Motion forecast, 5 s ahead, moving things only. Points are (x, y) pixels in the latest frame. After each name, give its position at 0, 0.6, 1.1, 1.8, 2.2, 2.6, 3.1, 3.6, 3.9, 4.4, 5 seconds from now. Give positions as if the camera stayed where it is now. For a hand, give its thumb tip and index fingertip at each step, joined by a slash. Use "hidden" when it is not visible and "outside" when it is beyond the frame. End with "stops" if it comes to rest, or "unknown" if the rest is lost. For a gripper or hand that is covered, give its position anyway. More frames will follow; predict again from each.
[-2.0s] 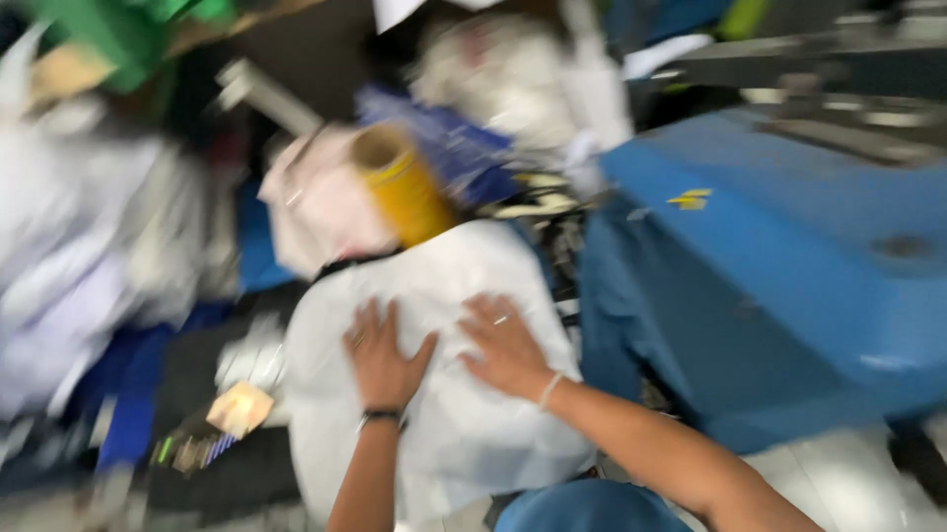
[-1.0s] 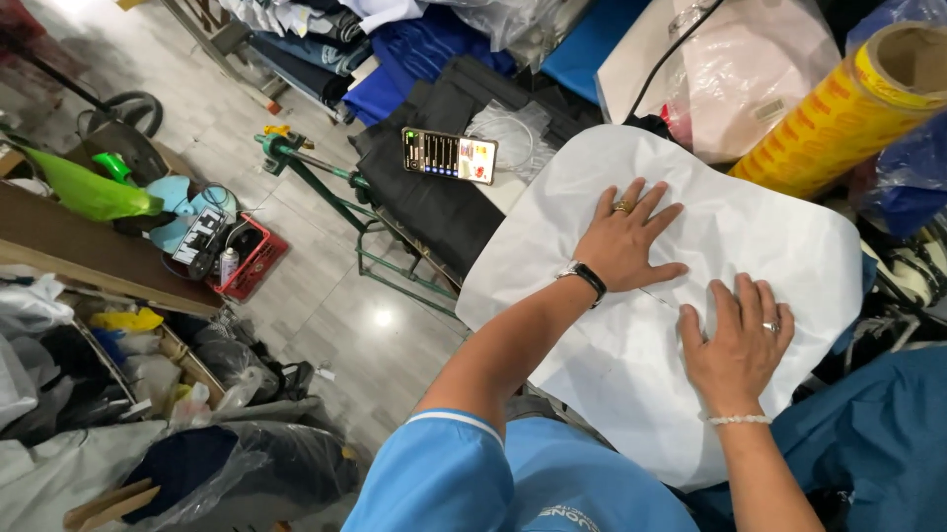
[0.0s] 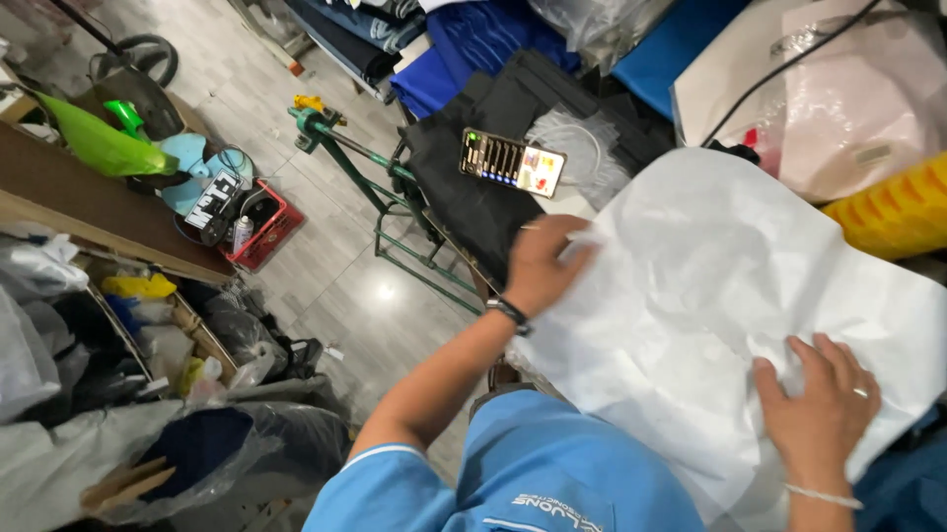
large white paper sheet: (740, 332) (720, 327) stops
smartphone in a clear case: (512, 163) (512, 163) (512, 163) (512, 163) (512, 163) (512, 163) (512, 163) (512, 163) (512, 163) (503, 155) (554, 131)
left hand: (591, 243)/(587, 224) (474, 159)/(456, 113) (549, 228)/(547, 212) (518, 175)/(500, 144) (552, 203)/(556, 174) (549, 205)/(550, 180) (519, 192)/(514, 177) (512, 184)/(509, 167) (537, 194)/(533, 162) (476, 147)/(447, 108) (540, 83)/(547, 81)
right hand: (765, 364)/(793, 345) (770, 346)/(794, 343) (767, 343)/(789, 342) (767, 344)/(789, 342) (768, 344)/(789, 342) (767, 342)/(790, 342) (769, 346)/(790, 343) (768, 342)/(791, 343) (768, 342)/(791, 342) (765, 345)/(792, 341) (733, 261)/(765, 239)

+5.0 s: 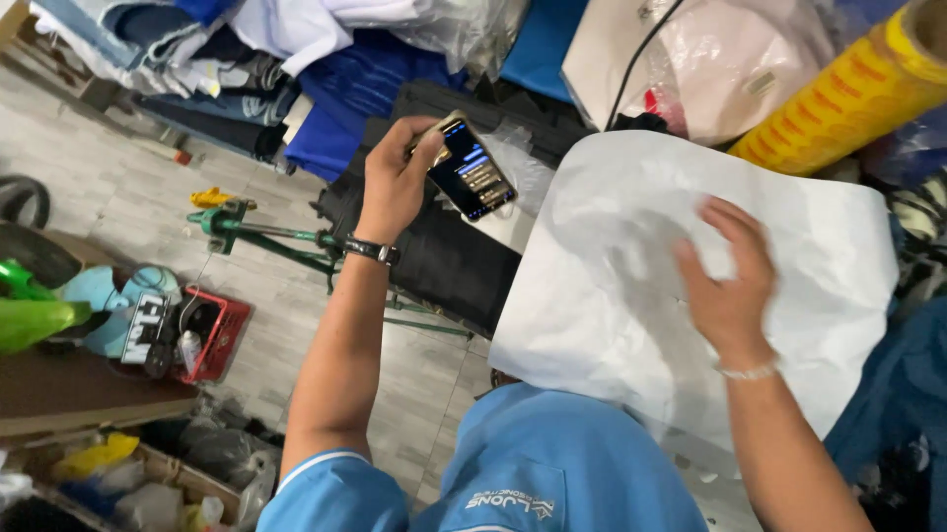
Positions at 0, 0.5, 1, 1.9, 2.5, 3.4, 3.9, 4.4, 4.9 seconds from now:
smartphone in a clear case: (468, 168) (571, 202) (555, 197) (528, 190) (513, 195) (505, 170) stops
left hand: (436, 131)/(442, 125) (564, 145)/(566, 143) (538, 161)/(549, 167) (494, 213)/(507, 191) (487, 200)/(509, 183) (483, 206)/(496, 166) (488, 218)/(492, 161) (491, 225)/(491, 157) (500, 227)/(492, 159)
right hand: (682, 238)/(703, 209) (610, 195)/(583, 197) (593, 195)/(568, 200) (561, 183)/(538, 187) (527, 171)/(530, 162) (520, 211)/(520, 165) (519, 228)/(526, 153) (526, 223)/(526, 153) (528, 216)/(527, 156)

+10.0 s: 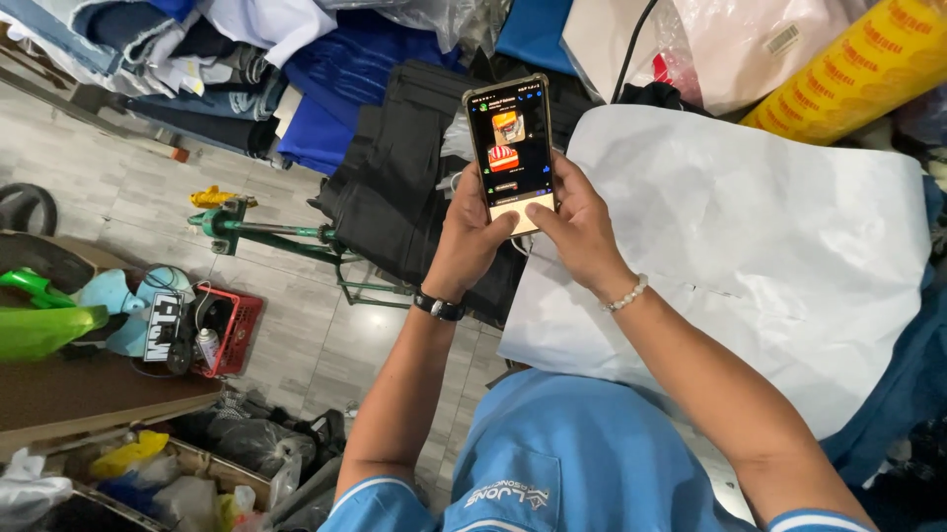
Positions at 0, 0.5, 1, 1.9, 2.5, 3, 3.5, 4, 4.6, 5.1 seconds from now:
left hand: (518, 213)/(502, 152) (514, 204)/(496, 156) (519, 217)/(510, 153) (515, 211)/(506, 150) (513, 206)/(499, 152) (503, 213)/(495, 153) (497, 217)/(494, 152) (500, 220)/(496, 153) (504, 220)/(496, 155) (509, 214)/(495, 154)

